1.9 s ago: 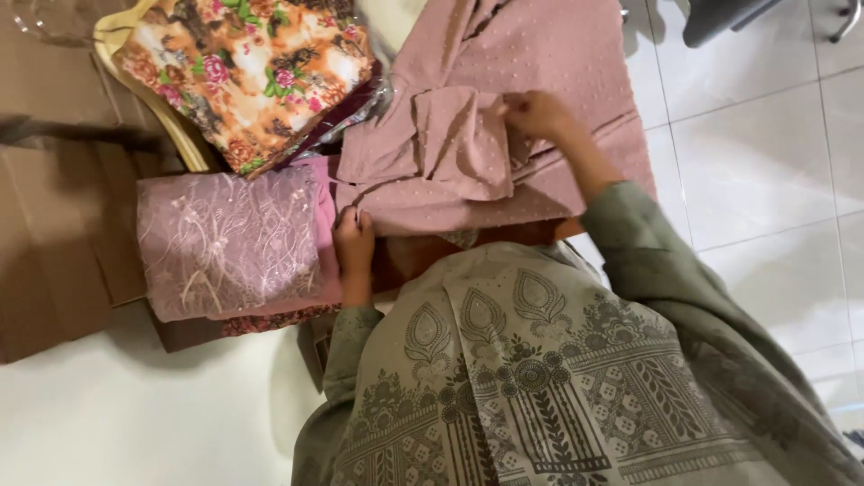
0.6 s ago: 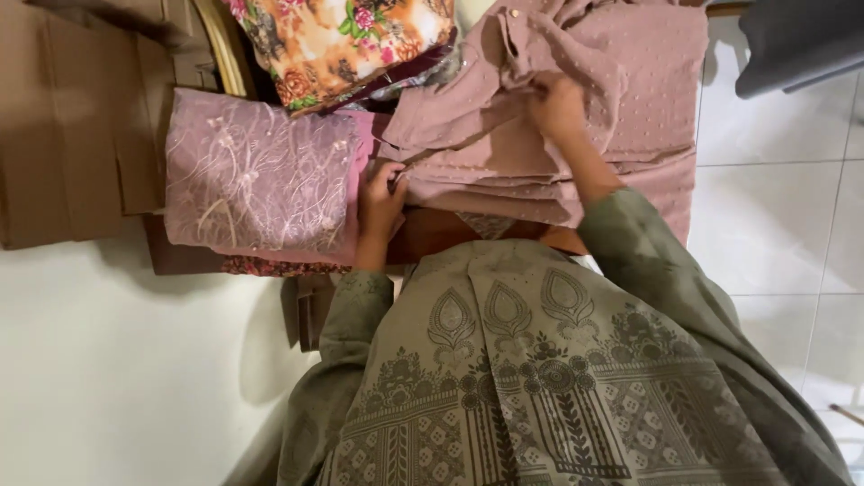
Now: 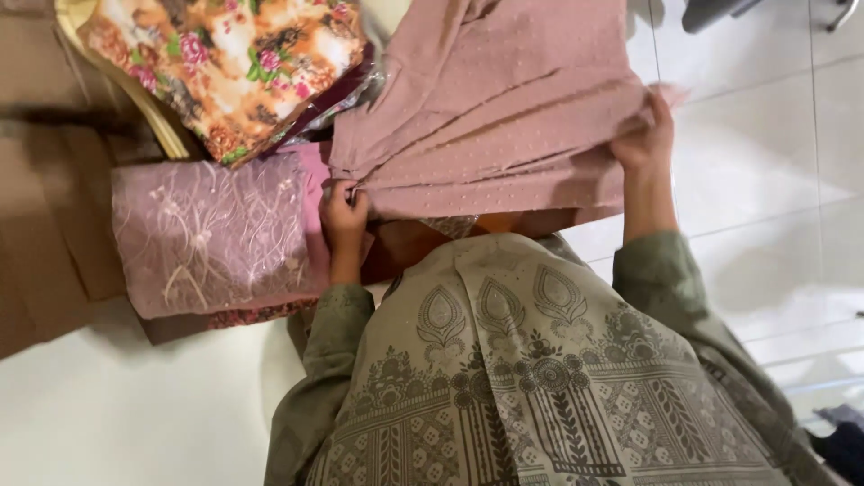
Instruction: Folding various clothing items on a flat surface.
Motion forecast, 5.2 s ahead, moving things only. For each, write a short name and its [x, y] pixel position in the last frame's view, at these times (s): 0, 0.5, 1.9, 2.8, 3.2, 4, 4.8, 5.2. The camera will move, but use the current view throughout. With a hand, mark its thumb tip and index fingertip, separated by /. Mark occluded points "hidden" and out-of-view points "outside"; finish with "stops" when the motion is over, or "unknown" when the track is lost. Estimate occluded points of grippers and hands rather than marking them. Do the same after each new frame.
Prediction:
dusty pink dotted garment: [506, 115] [506, 107] [471, 113] [477, 108] [477, 106] [468, 130] [478, 150] [518, 164]
left hand: [361, 191]/[353, 184] [354, 190]/[345, 182] [356, 124]/[349, 95] [411, 219]/[376, 174] [410, 227]/[379, 179] [403, 234]/[383, 196] [327, 194]/[333, 177] [411, 231]/[398, 209]
right hand: [659, 91]/[646, 87] outside [481, 224]/[467, 213] [539, 151]/[561, 111] outside [496, 86]/[495, 91] [599, 61]/[607, 51] [648, 50]/[662, 49]

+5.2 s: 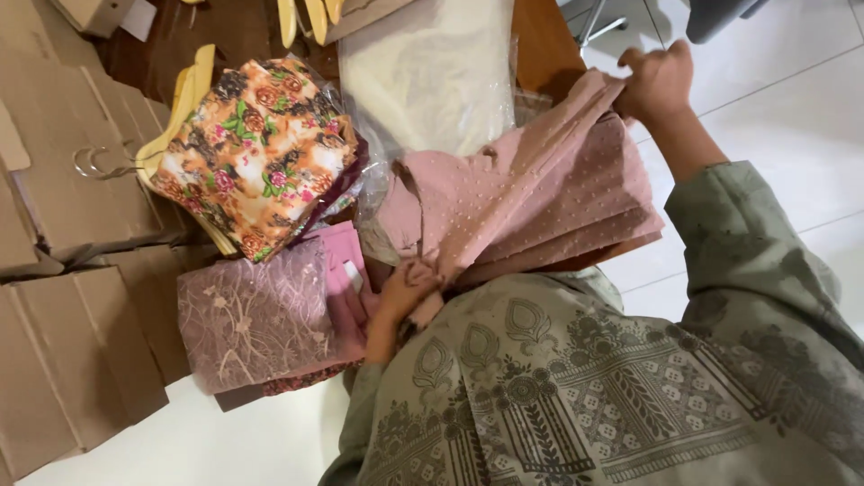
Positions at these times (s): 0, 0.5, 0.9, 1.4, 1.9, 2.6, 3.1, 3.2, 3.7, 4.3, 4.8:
dusty pink dotted garment: [520, 200] [509, 198] [513, 191] [501, 200] [495, 196] [502, 188] [530, 183] [527, 181] [528, 182] [531, 190] [541, 186]
left hand: [435, 280]/[422, 263] [434, 286]/[416, 255] [422, 167]/[413, 183] [399, 244]/[396, 235] [371, 197]/[368, 186] [482, 205]/[446, 170] [492, 209]/[455, 172] [489, 211]/[451, 174] [482, 217]/[444, 181] [477, 221]/[440, 184] [472, 227]/[432, 190]
right hand: [613, 74]/[626, 70] [616, 140]/[625, 116] [604, 149]/[596, 126] [594, 147]/[591, 126] [597, 149]/[590, 127] [603, 143]/[594, 123] [668, 137]/[673, 127] [663, 126]/[670, 107] [695, 144]/[693, 136] [708, 171]/[693, 139] [665, 109]/[679, 97]

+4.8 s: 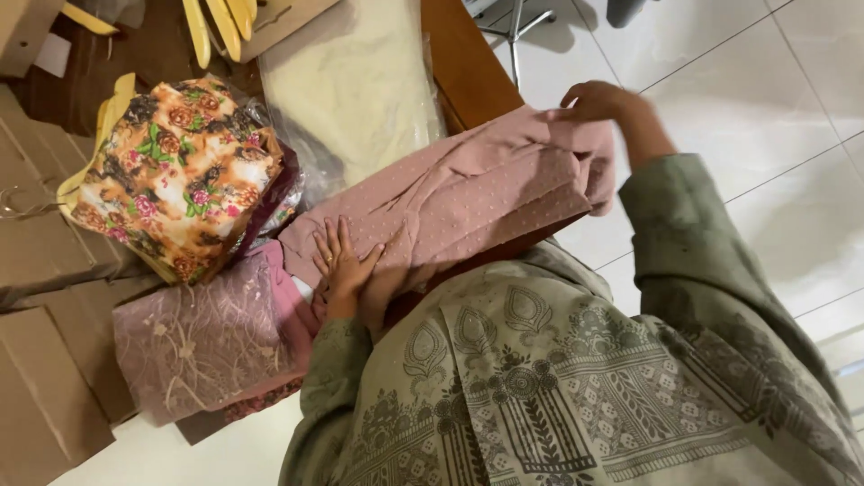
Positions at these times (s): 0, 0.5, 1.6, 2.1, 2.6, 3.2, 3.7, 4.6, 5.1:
dusty pink dotted garment: [445, 203] [417, 208] [421, 199] [439, 192] [455, 188] [440, 192] [432, 189] stops
left hand: [383, 249]/[340, 216] [369, 250]/[341, 222] [363, 253]/[364, 228] [366, 233]/[360, 230] [357, 235]/[353, 232] [356, 236]/[345, 225] [362, 242]/[344, 220] stops
right hand: [551, 120]/[566, 106] [470, 149]/[467, 120] [520, 134]/[485, 146] [605, 113]/[588, 96] [644, 104]/[593, 96] [589, 127]/[615, 109] [469, 195]/[464, 182] [491, 188]/[480, 170] [532, 188]/[522, 179]

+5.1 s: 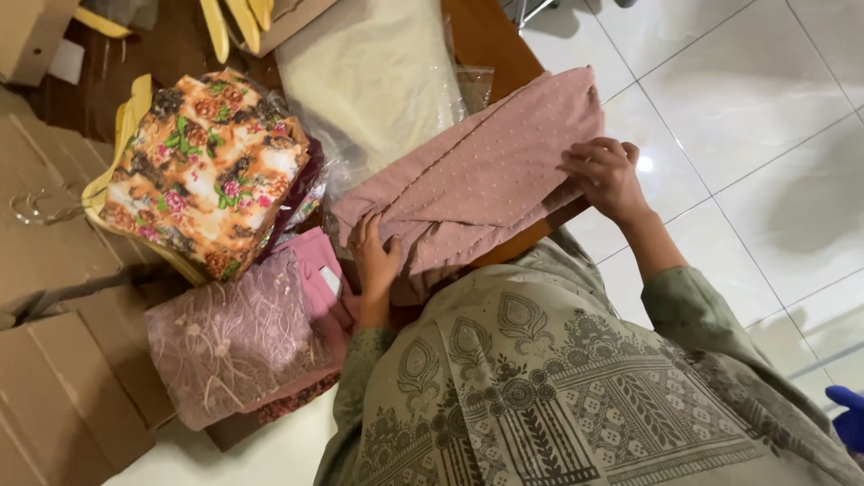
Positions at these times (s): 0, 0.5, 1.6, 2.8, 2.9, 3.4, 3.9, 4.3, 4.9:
dusty pink dotted garment: [466, 178] [471, 188] [450, 190] [462, 199] [468, 198] [474, 208] [465, 208] [459, 211] [461, 215]
left hand: [395, 238]/[377, 213] [389, 233]/[374, 218] [409, 243]/[376, 220] [429, 232]/[381, 205] [436, 223]/[383, 193] [527, 216]/[496, 160] stops
right hand: [576, 174]/[565, 165] [600, 101]/[614, 89] [405, 232]/[386, 211] [559, 159]/[574, 118] [554, 166]/[575, 126] [604, 165]/[601, 142] [650, 169]/[642, 159] [589, 114]/[576, 90] [556, 132]/[543, 125]

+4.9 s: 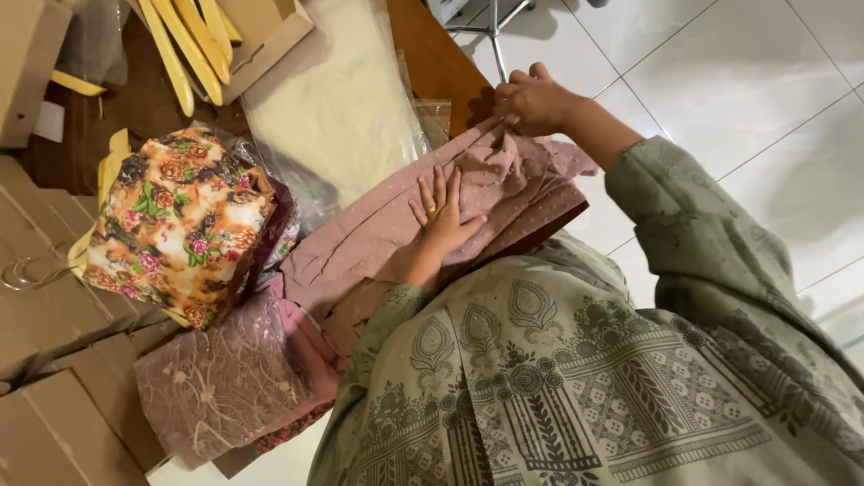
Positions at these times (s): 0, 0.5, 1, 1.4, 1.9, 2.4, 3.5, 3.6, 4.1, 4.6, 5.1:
dusty pink dotted garment: [425, 223] [425, 216] [426, 219] [424, 216] [426, 216] [423, 213] [480, 158] [482, 156] [495, 178] [511, 164] [595, 142]
left hand: [486, 220]/[455, 169] [485, 223]/[460, 170] [484, 223]/[453, 171] [486, 220]/[454, 169] [486, 219]/[455, 169] [486, 218]/[454, 167] [484, 213]/[451, 157] [479, 210]/[450, 159] [508, 114]/[491, 89] [552, 62]/[563, 51] [560, 124]/[584, 79]
right hand: [505, 131]/[492, 126] [552, 156]/[545, 143] [567, 141]/[577, 141] [555, 144]/[542, 159] [578, 163]/[579, 178] [574, 158]/[569, 164] [839, 12]/outside outside [590, 55]/[577, 59] [631, 126]/[574, 99] [762, 47]/outside

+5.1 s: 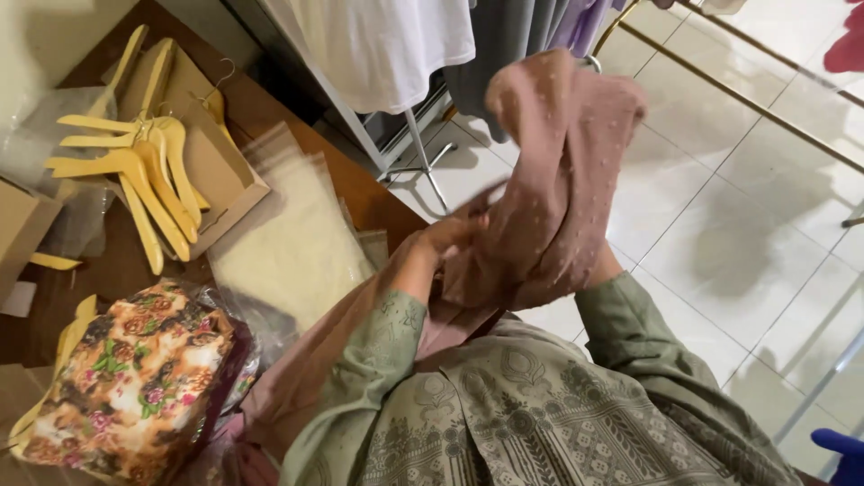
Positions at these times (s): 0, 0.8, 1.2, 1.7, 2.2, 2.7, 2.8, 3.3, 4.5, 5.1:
dusty pink dotted garment: [520, 229] [463, 256] [451, 232] [385, 276] [407, 248] [398, 260] [388, 270] [381, 317] [375, 329] [377, 323]
left hand: [488, 221]/[500, 188] [512, 161]/[505, 129] [437, 166]/[429, 142] [358, 275]/[354, 254] [410, 184]/[400, 173] [385, 230]/[376, 216] [372, 243]/[354, 223] [316, 402]/[306, 378] [327, 407]/[311, 388] [306, 416]/[304, 400]
right hand: [601, 149]/[551, 129] [476, 205]/[463, 153] [448, 260]/[437, 251] [429, 260]/[423, 250] [417, 243]/[416, 232] [415, 237]/[420, 225] [409, 245]/[415, 233] [417, 347]/[397, 320] [387, 297]/[368, 294] [404, 287]/[387, 267]

